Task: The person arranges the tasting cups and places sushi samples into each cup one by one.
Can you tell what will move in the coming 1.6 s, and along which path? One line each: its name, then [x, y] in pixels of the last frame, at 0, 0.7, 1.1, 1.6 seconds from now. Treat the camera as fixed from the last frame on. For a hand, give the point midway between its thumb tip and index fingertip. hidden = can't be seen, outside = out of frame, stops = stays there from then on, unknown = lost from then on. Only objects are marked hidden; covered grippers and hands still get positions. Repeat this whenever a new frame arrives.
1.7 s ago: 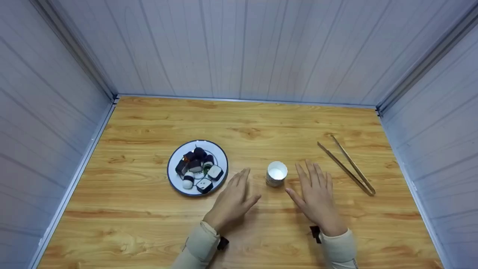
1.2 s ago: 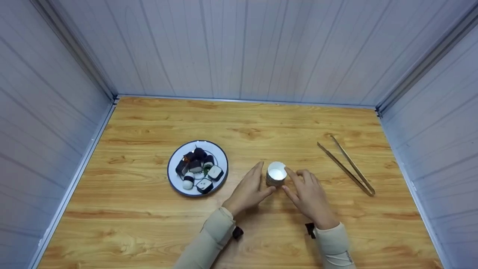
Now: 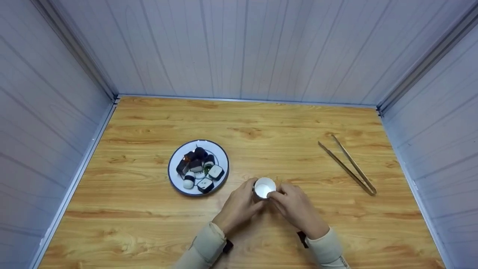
white paper cup with red pattern: [264, 188] [262, 192] [270, 171] [254, 144]
right hand: [266, 197] [264, 201] [269, 180] [255, 151]

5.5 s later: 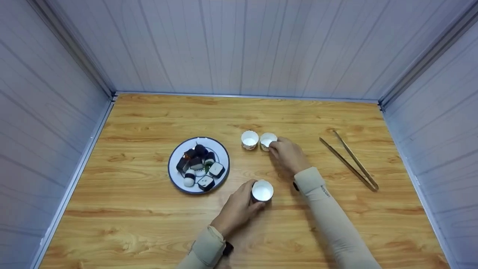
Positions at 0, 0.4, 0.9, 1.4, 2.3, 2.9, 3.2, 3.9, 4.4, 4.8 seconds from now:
green paper cup: [262, 191] [262, 191] [262, 192] [262, 191] [262, 191] [286, 155] [289, 143] stops
right hand: [267, 148] [269, 147] [271, 173] [262, 200] [263, 201] [283, 165] [286, 152] [283, 155] [263, 201] [263, 201]

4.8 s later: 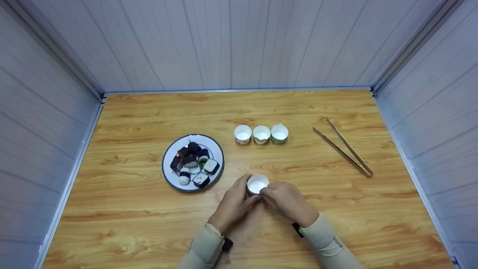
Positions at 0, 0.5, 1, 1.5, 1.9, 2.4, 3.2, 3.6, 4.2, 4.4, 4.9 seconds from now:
white patterned paper cup: [258, 185] [260, 181] [301, 132] stops
right hand: [259, 195] [262, 190] [297, 141] [295, 138] [295, 140] [276, 163] [257, 195] [259, 195] [260, 194] [260, 194] [262, 186]

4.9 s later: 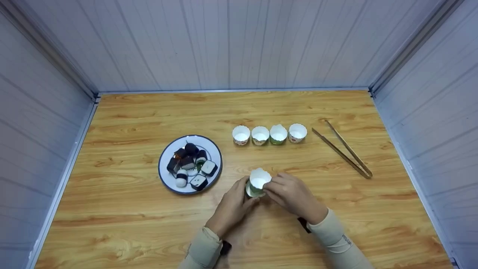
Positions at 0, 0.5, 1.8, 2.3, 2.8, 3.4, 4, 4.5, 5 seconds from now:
green paper cup: [259, 181] [250, 159] [240, 157] stops
white paper cup with pink pattern: hidden [256, 188] [256, 189] [256, 189] [256, 187] [264, 171] [263, 156] stops
right hand: [262, 188] [253, 166] [256, 178] [260, 196] [260, 198] [266, 181] [264, 163] [262, 161] [262, 181]

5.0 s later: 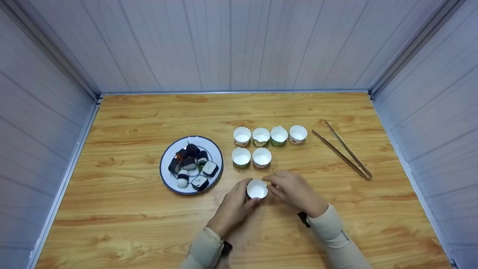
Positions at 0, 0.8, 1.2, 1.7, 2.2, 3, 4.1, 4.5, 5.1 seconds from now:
white patterned paper cup: [257, 189] [256, 190] [256, 188] [265, 178] [285, 157] stops
white patterned paper cup: hidden hidden hidden [255, 191] [256, 190] [256, 190] [259, 187] [291, 160] [304, 155]
right hand: [263, 181] [259, 197] [260, 197] [269, 186] [285, 166] [278, 170] [263, 195] [290, 170] [303, 162]

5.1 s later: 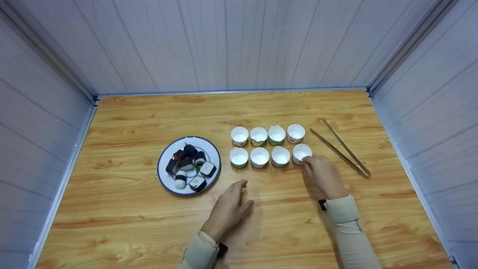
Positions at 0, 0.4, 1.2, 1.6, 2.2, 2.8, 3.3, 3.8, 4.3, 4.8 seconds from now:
metal tongs: [343, 149] [343, 149] [343, 149] [343, 149] [342, 149] [343, 149] [338, 144] [308, 149] [269, 170] [253, 181]
left hand: [247, 189] [247, 189] [207, 178] [174, 175] [162, 179] stops
right hand: [301, 162] [299, 162] [308, 161] [323, 154] [341, 150] [341, 150] [336, 144] [307, 150] [267, 171] [249, 182]

